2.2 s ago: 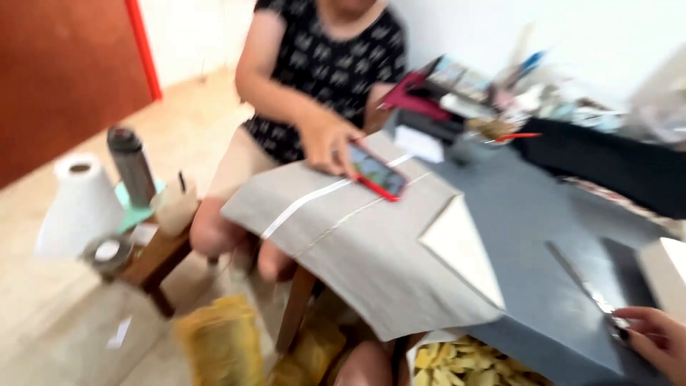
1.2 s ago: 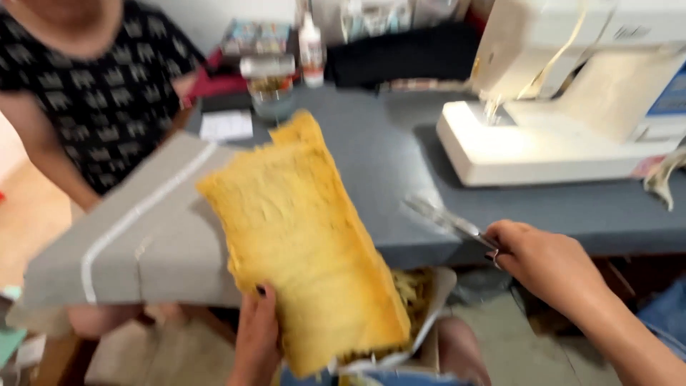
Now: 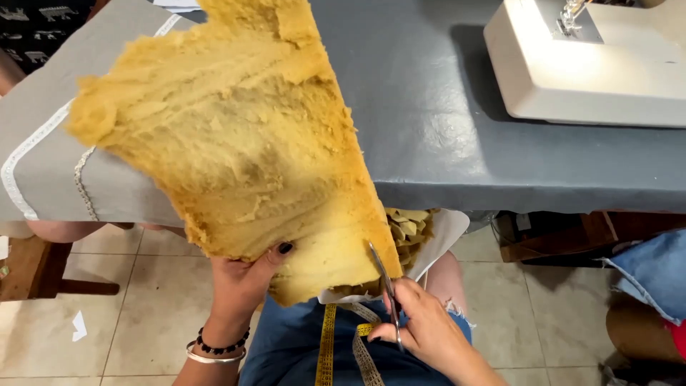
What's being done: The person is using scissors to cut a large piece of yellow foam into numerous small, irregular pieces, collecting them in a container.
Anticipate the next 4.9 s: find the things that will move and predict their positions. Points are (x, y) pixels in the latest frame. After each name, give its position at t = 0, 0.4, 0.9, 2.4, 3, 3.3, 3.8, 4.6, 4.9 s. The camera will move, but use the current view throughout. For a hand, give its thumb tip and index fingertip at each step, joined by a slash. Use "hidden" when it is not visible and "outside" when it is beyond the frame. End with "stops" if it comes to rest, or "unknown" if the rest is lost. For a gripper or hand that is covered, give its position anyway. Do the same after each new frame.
metal scissors: (388, 287) (383, 292) (385, 297) (376, 296) (365, 264) (393, 290) (395, 269) (396, 268) (393, 260)
large yellow foam sheet: (252, 150) (248, 157) (258, 166) (289, 194) (298, 206) (286, 191) (319, 223) (334, 253) (332, 241)
left hand: (285, 249)/(276, 221) (281, 245)/(266, 216) (286, 250)/(269, 221) (276, 243)/(257, 200) (293, 252)/(251, 204) (288, 245)/(252, 198) (315, 276)/(296, 235) (305, 252)/(294, 217) (294, 249)/(281, 240)
right hand: (370, 334)/(395, 312) (366, 341)/(400, 317) (375, 349)/(385, 314) (374, 334)/(381, 297) (371, 320)/(382, 308) (401, 348)/(390, 306) (376, 323)/(403, 290) (373, 325)/(403, 280) (372, 306)/(408, 283)

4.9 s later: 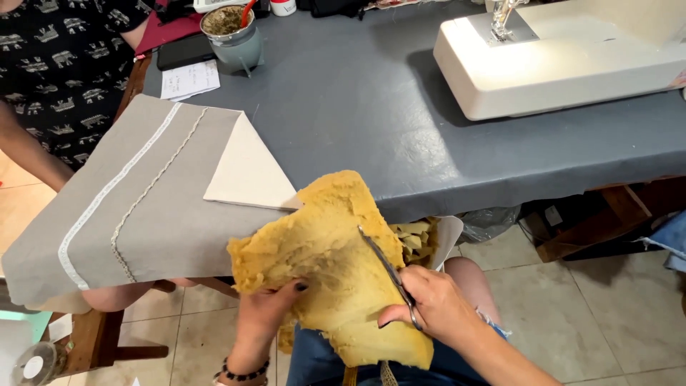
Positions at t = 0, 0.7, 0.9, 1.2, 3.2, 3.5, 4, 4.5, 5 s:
metal scissors: (394, 277) (398, 281) (393, 273) (397, 278) hidden hidden (434, 6) (503, 266) (447, 291)
large yellow foam sheet: (334, 268) (345, 293) (345, 290) (338, 291) hidden outside (368, 42) (345, 105) (345, 105)
long yellow foam strip: hidden hidden hidden hidden (349, 168) (359, 205) (391, 258) (344, 282) (352, 296)
left hand: (300, 281)/(288, 275) (366, 274)/(344, 226) (356, 258)/(341, 221) (340, 243)/(331, 244) (252, 196)/(268, 185) (275, 227)/(285, 219) (307, 287)/(316, 276) (277, 329)/(272, 309) (382, 303)/(383, 274)
right hand: (380, 323)/(413, 296) (381, 333)/(387, 264) (381, 320)/(411, 293) (383, 329)/(411, 289) unknown

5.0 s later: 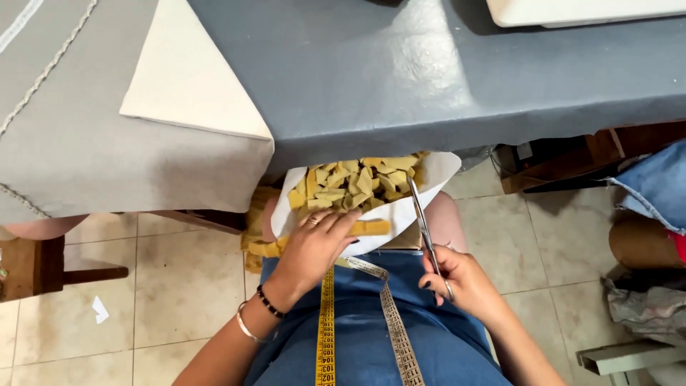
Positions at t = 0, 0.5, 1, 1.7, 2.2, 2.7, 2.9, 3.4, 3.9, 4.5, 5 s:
metal scissors: (424, 231) (373, 244) (372, 226) (375, 224) (371, 226) (369, 232) (380, 225) (376, 228) stops
long yellow foam strip: (322, 233) (326, 213) (323, 207) (335, 201) (337, 207) (335, 212) (335, 202) (334, 203) (332, 204) (330, 209) (335, 204)
left hand: (354, 241)/(357, 210) (316, 223)/(322, 204) (317, 220)/(316, 193) (331, 214)/(330, 187) (341, 228)/(328, 182) (323, 229)/(325, 209) (320, 224)/(326, 203) (323, 217)/(330, 199) (331, 220)/(327, 200) (313, 226)/(307, 216) (324, 220)/(323, 210)
right hand: (421, 281)/(432, 276) (374, 287)/(385, 277) (364, 267)/(382, 267) (371, 265)/(383, 266) (362, 265)/(382, 262) (363, 273)/(376, 270) (371, 263)/(384, 263) (370, 269)/(379, 268) stops

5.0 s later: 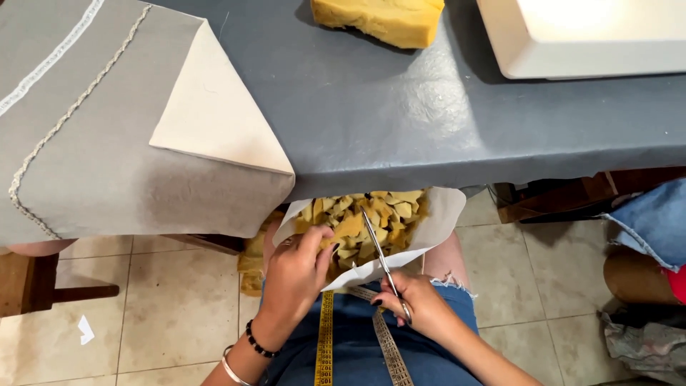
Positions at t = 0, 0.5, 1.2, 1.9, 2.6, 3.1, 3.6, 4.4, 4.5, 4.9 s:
metal scissors: (382, 257) (377, 257) (378, 261) (379, 263) (376, 263) (377, 260) (373, 263) (372, 259) (375, 262) (365, 269)
long yellow foam strip: (342, 231) (346, 237) (339, 241) (338, 246) (345, 241) (347, 234) (343, 234) (336, 241) (333, 237) (328, 248)
left hand: (331, 246)/(331, 236) (345, 246)/(346, 235) (342, 251)/(334, 234) (331, 274)/(316, 241) (322, 259)/(341, 246) (326, 252)/(342, 241) (333, 242)/(336, 240) (342, 247)/(337, 233) (341, 246)/(332, 229) (349, 251)/(329, 239)
right hand: (374, 297)/(384, 298) (369, 297)/(381, 299) (375, 304)/(382, 304) (372, 302)/(390, 302) (366, 302)/(383, 302) (370, 300)/(381, 301) (366, 308)/(381, 308) (365, 304)/(377, 302) (369, 306)/(383, 303) (361, 315)/(377, 306)

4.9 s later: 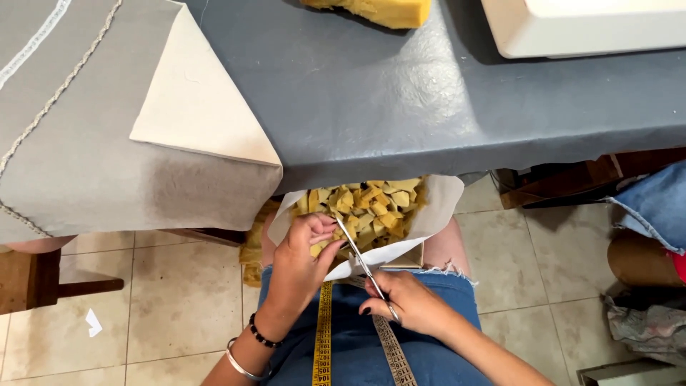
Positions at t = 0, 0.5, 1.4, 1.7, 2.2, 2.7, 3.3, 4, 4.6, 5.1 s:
metal scissors: (362, 262) (420, 254) hidden hidden (453, 269) (383, 291) (360, 256) (370, 244) (378, 244) (384, 261)
large yellow foam sheet: (369, 10) (369, 10) (369, 10) outside outside (147, 286) (135, 266) (211, 247) (260, 299) (264, 314)
left hand: (344, 245)/(324, 233) (356, 230)/(369, 214) outside outside (439, 204)/(384, 108) (360, 240)/(359, 216) (335, 234)/(348, 220) (354, 250)/(357, 215) (311, 273)/(283, 175) (359, 238)/(328, 241)
right hand: (359, 308)/(375, 299) (434, 304)/(413, 303) unknown

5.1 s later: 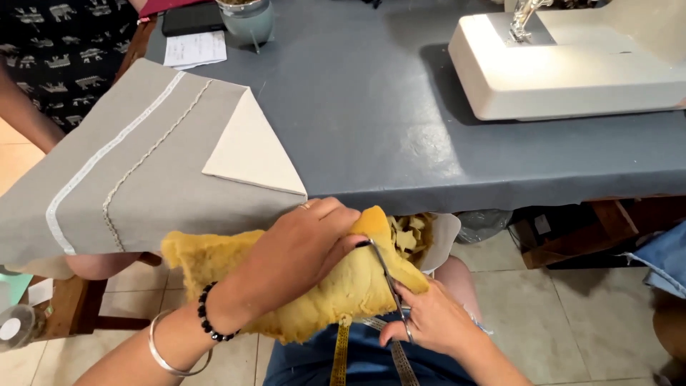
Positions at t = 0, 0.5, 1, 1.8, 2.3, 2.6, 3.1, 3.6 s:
metal scissors: (390, 281) (391, 300) (385, 273) (365, 292) (367, 292) (371, 300) (482, 275) (488, 287)
large yellow foam sheet: (289, 284) (302, 301) (285, 308) (273, 316) (266, 307) (287, 290) (389, 43) (444, 18)
short yellow foam strip: hidden hidden hidden (371, 298) (407, 279) (390, 239) outside (413, 110)
left hand: (363, 238)/(340, 244) (361, 252)/(347, 259) (346, 241)/(326, 255) (329, 266)/(352, 251) (327, 280)/(364, 276) (319, 274)/(363, 253) outside (378, 104)/(374, 110)
right hand: (375, 340)/(379, 267) (377, 352)/(373, 277) (384, 329)/(384, 289) (370, 315)/(369, 305) (371, 344)/(389, 305) (377, 352)/(398, 316) (476, 311)/(452, 302) (474, 318)/(463, 311)

